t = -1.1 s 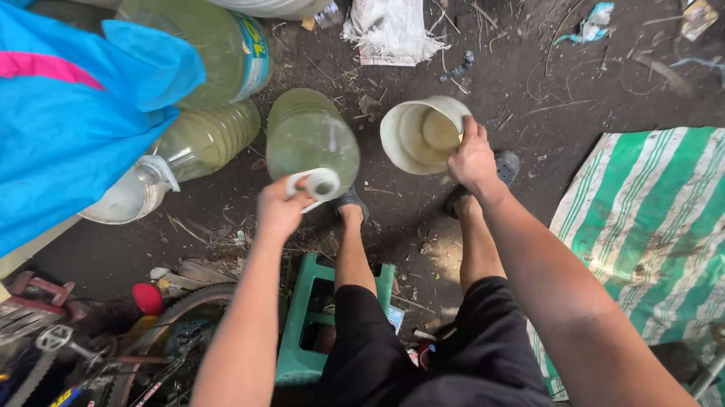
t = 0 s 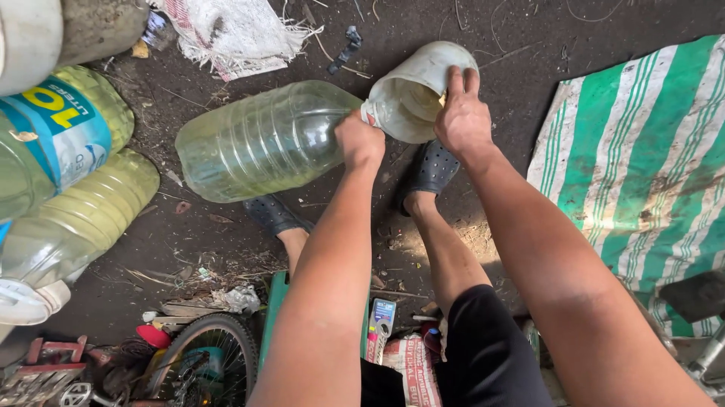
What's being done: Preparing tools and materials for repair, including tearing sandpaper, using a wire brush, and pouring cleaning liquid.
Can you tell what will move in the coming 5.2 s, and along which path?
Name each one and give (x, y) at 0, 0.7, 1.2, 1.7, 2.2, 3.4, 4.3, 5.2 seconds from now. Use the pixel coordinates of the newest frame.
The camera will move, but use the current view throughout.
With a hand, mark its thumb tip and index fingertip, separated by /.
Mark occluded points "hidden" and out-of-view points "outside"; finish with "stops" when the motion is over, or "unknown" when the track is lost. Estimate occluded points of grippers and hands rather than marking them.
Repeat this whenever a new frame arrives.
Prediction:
large clear unlabeled plastic jug: (270, 141) (271, 141) (271, 142) (270, 142) (270, 141) (265, 144) (143, 223) (222, 396)
white plastic water dipper: (417, 93) (419, 93) (420, 92) (419, 93) (419, 92) (414, 100) (319, 217) outside
left hand: (365, 122)/(369, 124) (365, 129)/(372, 124) (365, 128)/(372, 125) (364, 132)/(373, 126) (366, 129)/(373, 125) (368, 132)/(370, 133) (112, 271)/(113, 274) (265, 373)/(251, 323)
right hand: (454, 115)/(457, 67) (453, 116)/(457, 68) (455, 115)/(457, 67) (453, 118)/(455, 68) (455, 119)/(456, 68) (456, 122)/(451, 78) (368, 248)/(357, 215) outside

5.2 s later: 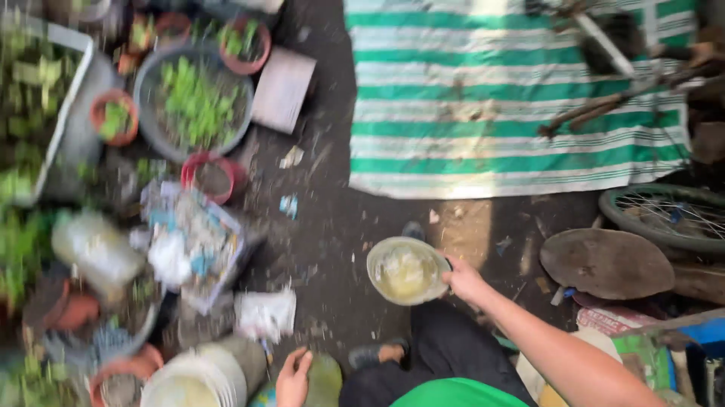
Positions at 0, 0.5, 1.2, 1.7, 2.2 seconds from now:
white plastic water dipper: (408, 271) (489, 195) (537, 125) (528, 92) (551, 43)
right hand: (447, 283)/(430, 256) (519, 218)/(519, 199) (520, 152)/(524, 152) (502, 99)/(500, 108) (520, 37)/(530, 45)

